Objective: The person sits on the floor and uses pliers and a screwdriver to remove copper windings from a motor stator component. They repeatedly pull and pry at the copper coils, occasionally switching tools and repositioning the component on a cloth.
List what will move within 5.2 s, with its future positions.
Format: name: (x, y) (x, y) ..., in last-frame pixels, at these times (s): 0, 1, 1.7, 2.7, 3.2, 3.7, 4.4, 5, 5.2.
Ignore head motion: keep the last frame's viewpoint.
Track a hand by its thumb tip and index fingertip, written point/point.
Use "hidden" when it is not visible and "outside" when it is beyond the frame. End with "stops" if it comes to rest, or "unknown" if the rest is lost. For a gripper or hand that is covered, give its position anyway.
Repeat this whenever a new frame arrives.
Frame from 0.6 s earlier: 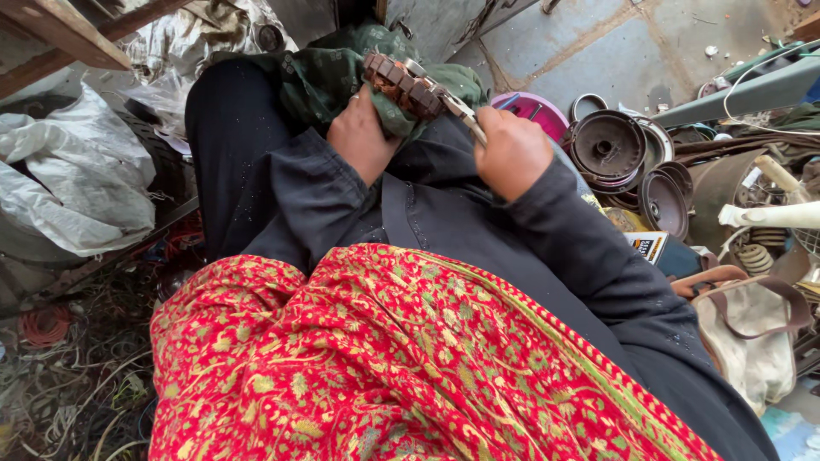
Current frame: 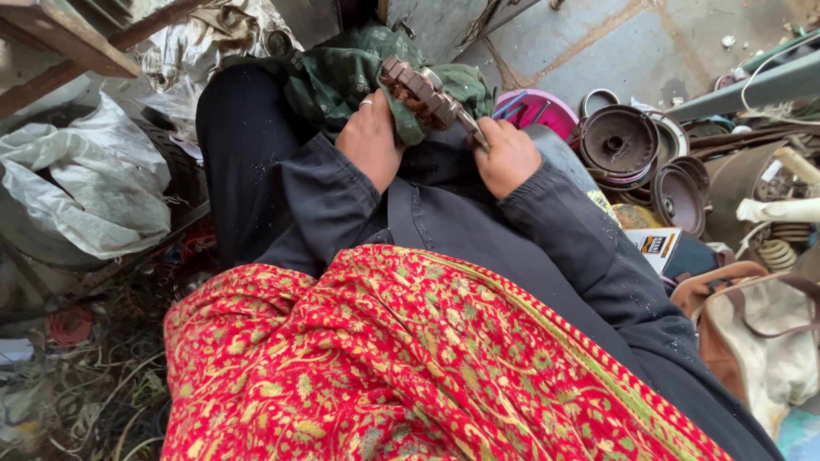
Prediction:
small motor stator with partly stripped copper windings: (415, 91) (404, 95) (403, 95) (386, 95) (381, 97) (379, 83) (372, 70) stops
metal pliers: (468, 122) (455, 132) (465, 124) (432, 152) (425, 148) (429, 118) (431, 91) stops
dark green cloth: (343, 77) (341, 78) (341, 82) (331, 77) (324, 88) (418, 91) (395, 122) stops
left hand: (401, 141)/(382, 92) (419, 136)/(383, 85) (424, 139)/(388, 96) (404, 133)/(379, 91) (401, 133)/(389, 103) (398, 125)/(382, 92) (390, 119)/(389, 78) stops
right hand: (473, 143)/(480, 134) (456, 192)/(473, 157) (474, 143)/(487, 142) (446, 172)/(415, 173) (441, 155)/(441, 191) (436, 145)/(442, 142) (433, 117)/(437, 112) (434, 109)/(444, 101) (435, 121)/(441, 111)

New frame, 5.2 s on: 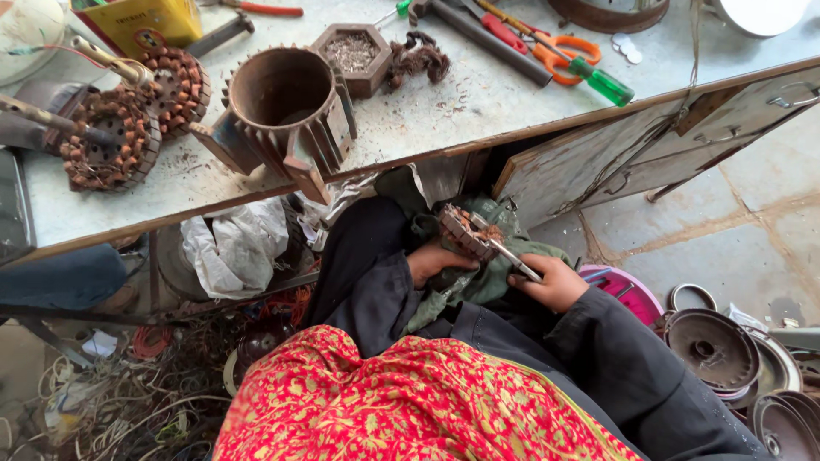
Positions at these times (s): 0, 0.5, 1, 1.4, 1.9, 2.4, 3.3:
small motor stator with partly stripped copper windings: (468, 232) (478, 232) (465, 227) (448, 213) (436, 219) (443, 214) (463, 229)
metal pliers: (514, 259) (525, 258) (513, 254) (497, 232) (484, 217) (490, 227) (496, 283)
dark green cloth: (477, 277) (485, 281) (471, 273) (476, 249) (474, 256) (472, 258) (519, 250)
left hand: (473, 267)/(483, 252) (480, 267)/(486, 243) (468, 262)/(479, 240) (465, 240)/(457, 221) (464, 243)/(465, 236) (464, 237)/(461, 224) (478, 255)/(473, 229)
right hand: (511, 284)/(518, 277) (527, 290)/(527, 292) (516, 279)/(517, 284) (503, 245)/(515, 245) (492, 233)/(504, 227) (496, 246)/(510, 240) (502, 322)/(502, 332)

